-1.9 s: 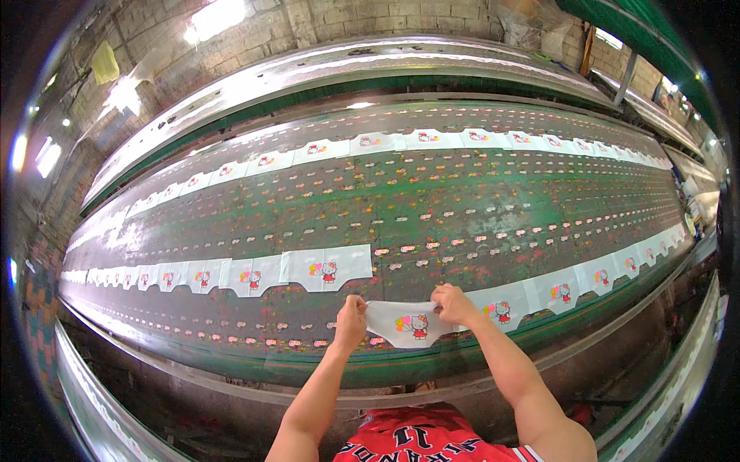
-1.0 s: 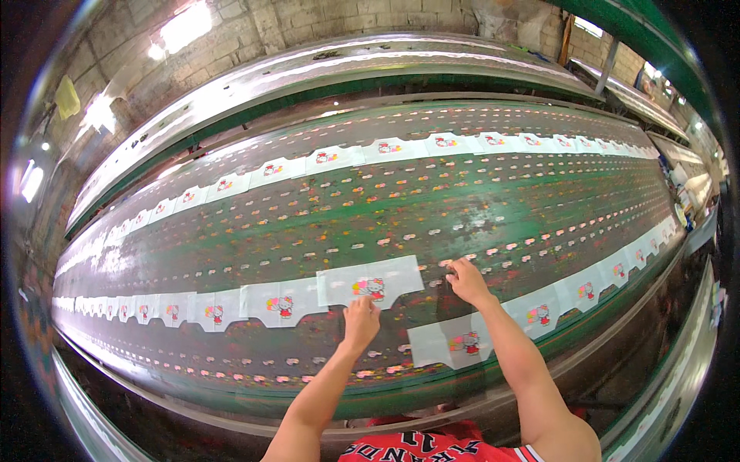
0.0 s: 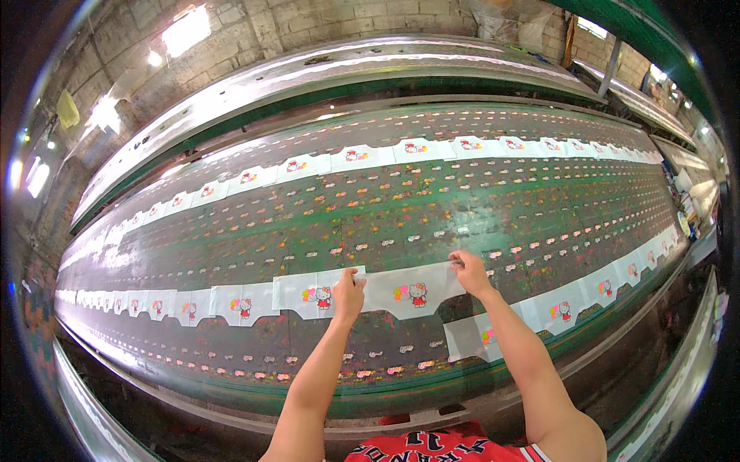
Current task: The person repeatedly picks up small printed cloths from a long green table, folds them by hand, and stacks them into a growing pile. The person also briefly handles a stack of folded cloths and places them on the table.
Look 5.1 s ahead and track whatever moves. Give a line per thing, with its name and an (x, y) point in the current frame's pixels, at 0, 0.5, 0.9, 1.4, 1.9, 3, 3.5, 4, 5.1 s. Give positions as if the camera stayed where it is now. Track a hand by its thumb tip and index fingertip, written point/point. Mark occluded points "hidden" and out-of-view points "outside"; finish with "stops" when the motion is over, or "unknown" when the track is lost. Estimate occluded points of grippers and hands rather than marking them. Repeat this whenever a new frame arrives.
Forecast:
pale blue cartoon-print cloth: (480, 336) (480, 336) (494, 334) (507, 286) (496, 265) stops
left hand: (364, 281)/(355, 273) (409, 313)/(406, 302) (441, 328)/(442, 323) (446, 276)/(442, 273) (442, 256)/(436, 253) (454, 267)/(447, 255) (480, 272)/(463, 255) (511, 268)/(499, 249) (531, 292)/(528, 288)
right hand: (453, 265)/(451, 257) (472, 276)/(473, 269) (503, 312)/(500, 297) (518, 265)/(517, 261) (515, 244)/(517, 240) (514, 242)/(517, 240) (513, 244)/(515, 240) (544, 254)/(543, 250) (580, 280)/(578, 276)

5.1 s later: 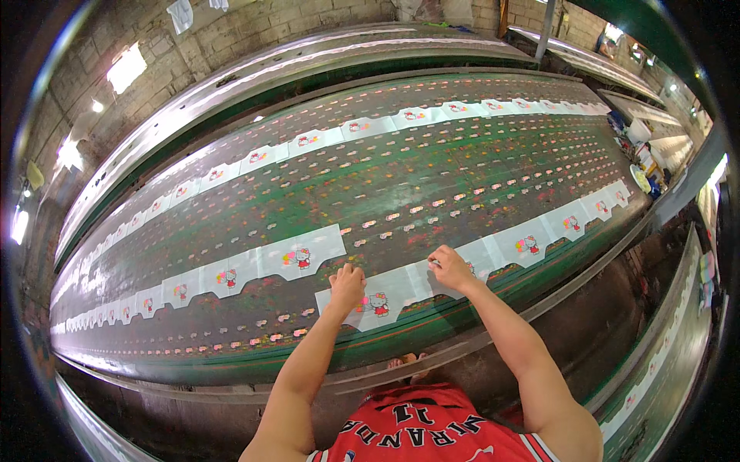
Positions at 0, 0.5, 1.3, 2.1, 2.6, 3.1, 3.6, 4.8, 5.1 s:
pale blue cartoon-print cloth: (377, 300) (377, 301) (385, 257) (455, 211) stops
pale blue cartoon-print cloth: (466, 267) (466, 267) (466, 267) (466, 267) (451, 265) (456, 209) stops
pale blue cartoon-print cloth: (526, 244) (526, 244) (526, 244) (526, 244) (526, 244) (526, 244) (529, 240) (517, 188) (517, 188)
left hand: (365, 282)/(361, 278) (356, 286)/(355, 279) (338, 256)/(330, 246) (397, 267)/(393, 265) (409, 268)/(411, 260) (401, 212)/(393, 205) (478, 247)/(478, 243) (523, 227)/(520, 222) (536, 230)/(536, 226)
right hand: (431, 265)/(430, 261) (407, 277)/(404, 270) (424, 234)/(426, 231) (438, 222)/(438, 216) (471, 256)/(468, 250) (478, 188)/(478, 183) (513, 227)/(507, 217) (550, 200)/(547, 195) (560, 220)/(554, 207)

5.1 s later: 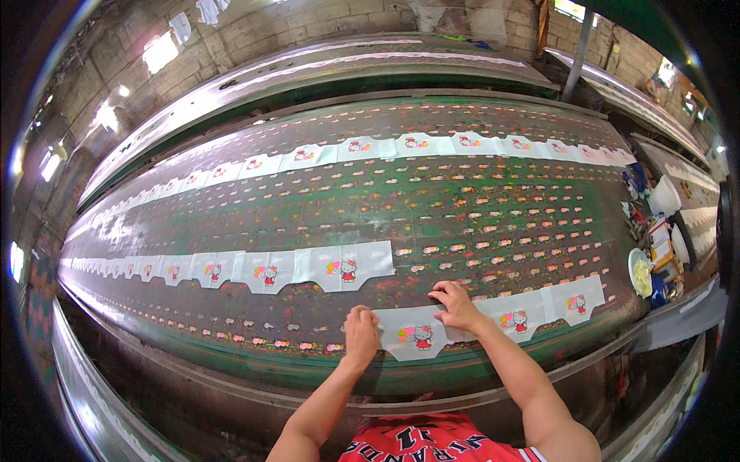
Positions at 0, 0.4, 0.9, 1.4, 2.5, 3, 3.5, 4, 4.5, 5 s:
pale blue cartoon-print cloth: (414, 333) (416, 327) (423, 262) (420, 262) (420, 264) (428, 266) (423, 259) stops
pale blue cartoon-print cloth: (512, 318) (512, 318) (512, 318) (512, 318) (512, 318) (512, 318) (512, 318) (512, 318) (513, 289) (501, 251)
left hand: (376, 321)/(373, 316) (371, 312)/(369, 304) (376, 248)/(373, 238) (457, 311)/(455, 305) (372, 263)/(366, 258) (372, 261)/(366, 256) (374, 256)/(365, 244) (458, 313)/(454, 308) (453, 278)/(449, 269) (446, 243)/(442, 232)
right hand: (436, 317)/(432, 296) (435, 313)/(432, 303) (461, 239)/(461, 232) (506, 278)/(506, 270) (463, 255)/(466, 245) (474, 250)/(476, 242) (463, 242)/(468, 227) (515, 289)/(514, 280) (527, 274)/(527, 270) (523, 235)/(525, 228)

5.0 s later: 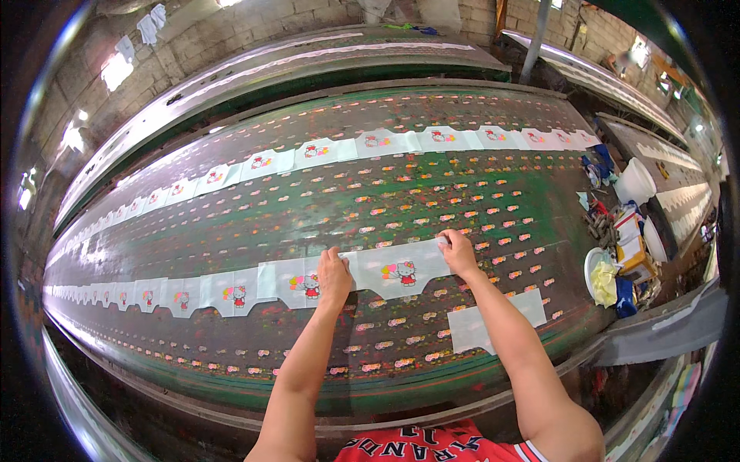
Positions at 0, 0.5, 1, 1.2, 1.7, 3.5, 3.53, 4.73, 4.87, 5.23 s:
pale blue cartoon-print cloth: (497, 321) (497, 321) (499, 310) (495, 271) (488, 255) hidden hidden hidden hidden hidden
left hand: (344, 260)/(338, 249) (442, 315)/(440, 308) (446, 304)/(446, 301) (436, 262)/(432, 255) (433, 270)/(430, 257) (615, 446)/(620, 446) (617, 447)/(622, 446) (671, 359)/(673, 358) (674, 352)/(675, 352) (682, 349)/(683, 350)
right hand: (440, 244)/(442, 235) (502, 284)/(500, 276) (514, 288)/(516, 285) (519, 242)/(519, 237) (523, 240)/(525, 229) outside outside (666, 393)/(669, 394) (668, 387)/(671, 389) (673, 377)/(674, 380)

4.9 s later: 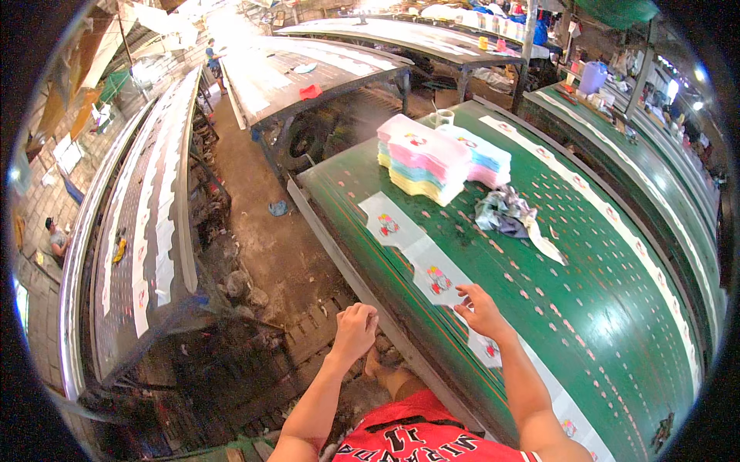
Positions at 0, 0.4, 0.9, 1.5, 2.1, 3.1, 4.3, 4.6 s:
pink-topped stack of cloths: (422, 155) (422, 155) (422, 155) (422, 155) (422, 155) (423, 168) (403, 143) (403, 128)
left hand: (375, 318)/(375, 312) (360, 246)/(361, 240) (342, 189)/(345, 184) (314, 164)/(319, 163) (385, 158)/(387, 171) (401, 176)/(398, 181) (408, 137)/(415, 147) (416, 120)/(417, 131)
right hand: (455, 309)/(457, 289) (420, 256)/(424, 240) (398, 210)/(405, 198) (348, 183)/(359, 180) (373, 201)/(381, 203) (447, 224)/(452, 236) (429, 212)/(432, 215) (414, 184)/(417, 187)

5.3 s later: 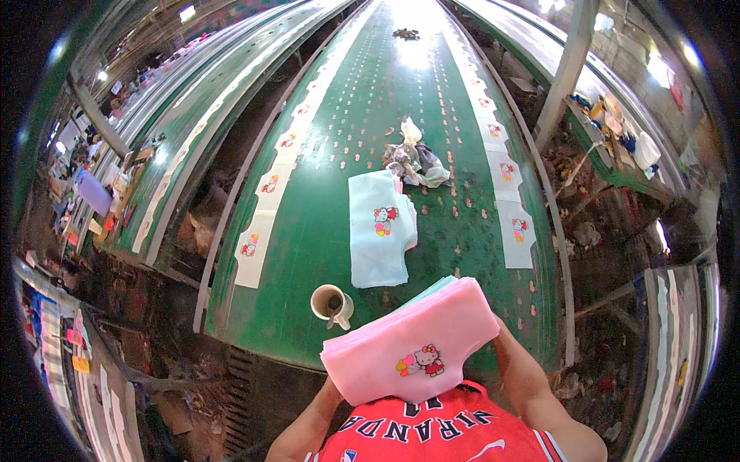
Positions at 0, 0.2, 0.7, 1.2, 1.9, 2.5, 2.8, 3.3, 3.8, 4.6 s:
pink-topped stack of cloths: (412, 346) (409, 345) (439, 349) (460, 328) (466, 327) stops
left hand: (360, 351)/(370, 345) (359, 347)/(369, 342) (372, 323)/(382, 323) (377, 307)/(381, 299) (581, 355)/(590, 346) (577, 310)/(578, 300) (568, 298)/(566, 290) (543, 276)/(537, 271) (531, 257)/(523, 256) (494, 279)/(485, 280)
right hand: (456, 289)/(448, 293) (451, 290)/(444, 294) (505, 312)/(494, 313) (519, 317)/(509, 317) (600, 357)/(598, 352) (599, 294)/(595, 287) (579, 272)/(573, 267) (542, 227)/(533, 224) (525, 211)/(516, 212) (496, 226)/(489, 224)

